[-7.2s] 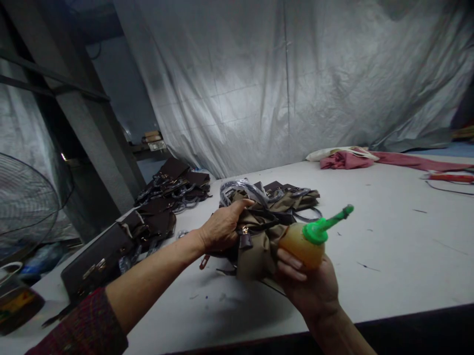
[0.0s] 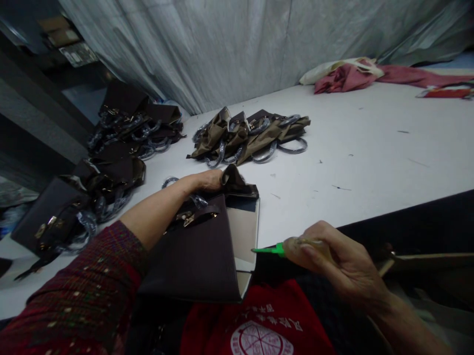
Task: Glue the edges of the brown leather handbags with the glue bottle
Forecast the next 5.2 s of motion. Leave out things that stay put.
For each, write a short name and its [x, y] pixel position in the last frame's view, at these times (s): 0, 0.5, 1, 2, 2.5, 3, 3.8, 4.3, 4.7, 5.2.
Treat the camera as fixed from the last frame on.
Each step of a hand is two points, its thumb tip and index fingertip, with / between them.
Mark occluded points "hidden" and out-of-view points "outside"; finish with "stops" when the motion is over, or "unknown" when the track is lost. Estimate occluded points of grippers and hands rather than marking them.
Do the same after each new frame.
brown leather handbag with tan lining: hidden [207, 205] [215, 217] [211, 220] [211, 225] [210, 226] [205, 223] [194, 207] [207, 222] [211, 224]
glue bottle with green nozzle: [305, 251] [299, 215] [295, 224] [292, 227] [291, 233] [288, 241] [285, 244] [284, 205] [303, 210] [300, 216]
right hand: [307, 247]/[306, 252] [299, 216]/[298, 212] [295, 221]/[294, 221] [292, 216]/[294, 223] [290, 223]/[293, 230] [289, 234]/[291, 241] [286, 237]/[285, 241] [286, 201]/[287, 202] [305, 203]/[305, 205] [301, 205]/[302, 209]

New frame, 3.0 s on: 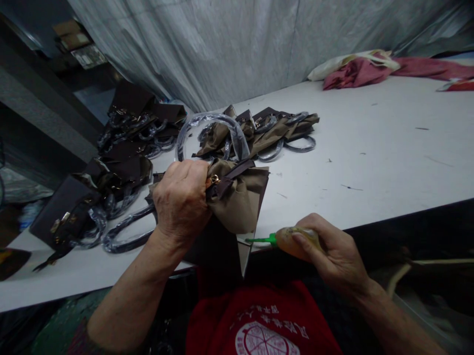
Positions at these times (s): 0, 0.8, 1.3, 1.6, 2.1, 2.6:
brown leather handbag with tan lining: [216, 225] [212, 222] [201, 206] [213, 221] [217, 223] hidden
glue bottle with green nozzle: [295, 242] [293, 244] [292, 205] [311, 210] [308, 216] [313, 207]
left hand: [209, 174]/[207, 181] [201, 172]/[197, 176] [188, 188]/[190, 188] [206, 208]/[201, 216] [208, 207]/[205, 214] unknown
right hand: [296, 235]/[298, 241] [294, 238]/[293, 242] [293, 200]/[294, 202] [313, 203]/[313, 206] [309, 205]/[310, 210] [314, 204]/[315, 207]

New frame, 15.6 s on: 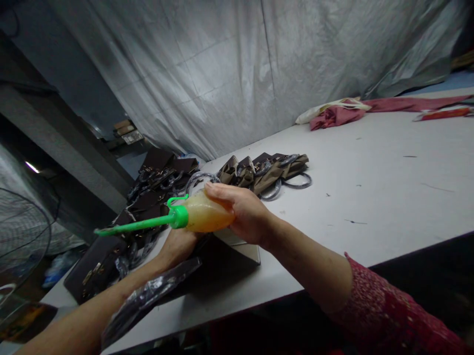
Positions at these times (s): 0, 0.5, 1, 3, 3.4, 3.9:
brown leather handbag with tan lining: hidden [201, 246] [199, 248] hidden [217, 293] [216, 304]
glue bottle with green nozzle: [205, 212] [284, 205] [304, 220] [318, 244] [308, 227] [305, 237]
right hand: [202, 183]/[203, 197] [282, 189]/[273, 191] [300, 204]/[294, 204] [317, 230]/[319, 236] [304, 218]/[309, 223] [300, 225]/[304, 232]

